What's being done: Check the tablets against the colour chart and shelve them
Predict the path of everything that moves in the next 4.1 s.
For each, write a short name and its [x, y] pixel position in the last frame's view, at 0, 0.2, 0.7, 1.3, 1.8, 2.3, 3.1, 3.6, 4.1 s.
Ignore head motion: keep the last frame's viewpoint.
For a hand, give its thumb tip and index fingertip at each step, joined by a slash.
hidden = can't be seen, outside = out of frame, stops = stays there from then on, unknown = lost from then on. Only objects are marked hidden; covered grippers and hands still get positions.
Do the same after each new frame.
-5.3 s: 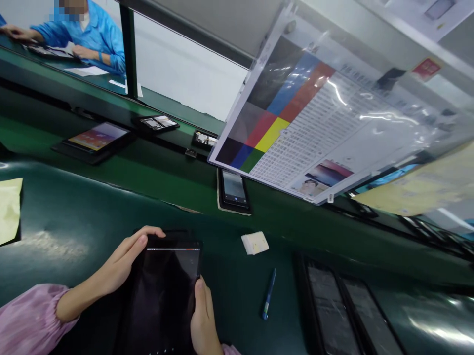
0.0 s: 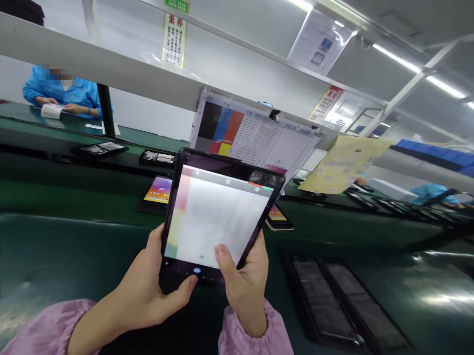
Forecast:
black tablet with camera app open: [218, 220] [218, 220] [217, 220] [218, 219] [219, 218] [222, 215] [195, 231] [169, 278] [146, 319]
small white pad: [245, 244] [245, 244] [245, 244] [245, 244] [245, 244] [245, 244] [245, 244] [245, 246] [208, 242]
left hand: [187, 265]/[178, 218] [188, 266]/[179, 219] [189, 267]/[178, 218] [190, 266]/[178, 218] [187, 271]/[180, 215] [166, 260]/[175, 213] [149, 258]/[156, 231] unknown
right hand: [220, 238]/[232, 210] [222, 238]/[233, 213] [222, 237]/[231, 212] [222, 237]/[231, 211] [220, 238]/[232, 212] [223, 236]/[234, 208] [212, 245]/[219, 222] [247, 241]/[252, 239] [212, 249]/[216, 235]

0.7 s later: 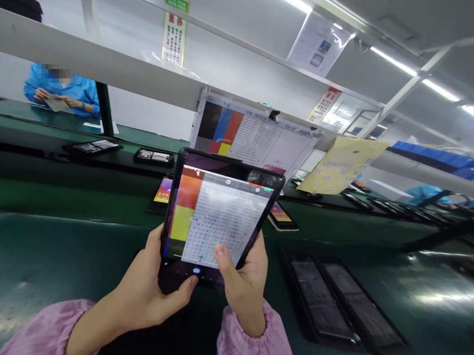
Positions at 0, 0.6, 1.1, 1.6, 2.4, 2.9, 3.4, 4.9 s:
black tablet with camera app open: [217, 220] [218, 219] [219, 218] [221, 215] [194, 231] [167, 278] [145, 319] [151, 310]
small white pad: [244, 243] [244, 243] [244, 243] [244, 243] [244, 243] [244, 246] [207, 241] [190, 246]
left hand: [188, 267]/[178, 218] [190, 266]/[177, 218] [186, 270]/[179, 215] [165, 260]/[175, 213] [148, 258]/[155, 231] unknown
right hand: [222, 237]/[231, 212] [222, 237]/[230, 211] [220, 238]/[231, 212] [222, 236]/[234, 208] [211, 245]/[219, 222] [245, 241]/[251, 239] [211, 249]/[215, 235] [197, 254]/[195, 244]

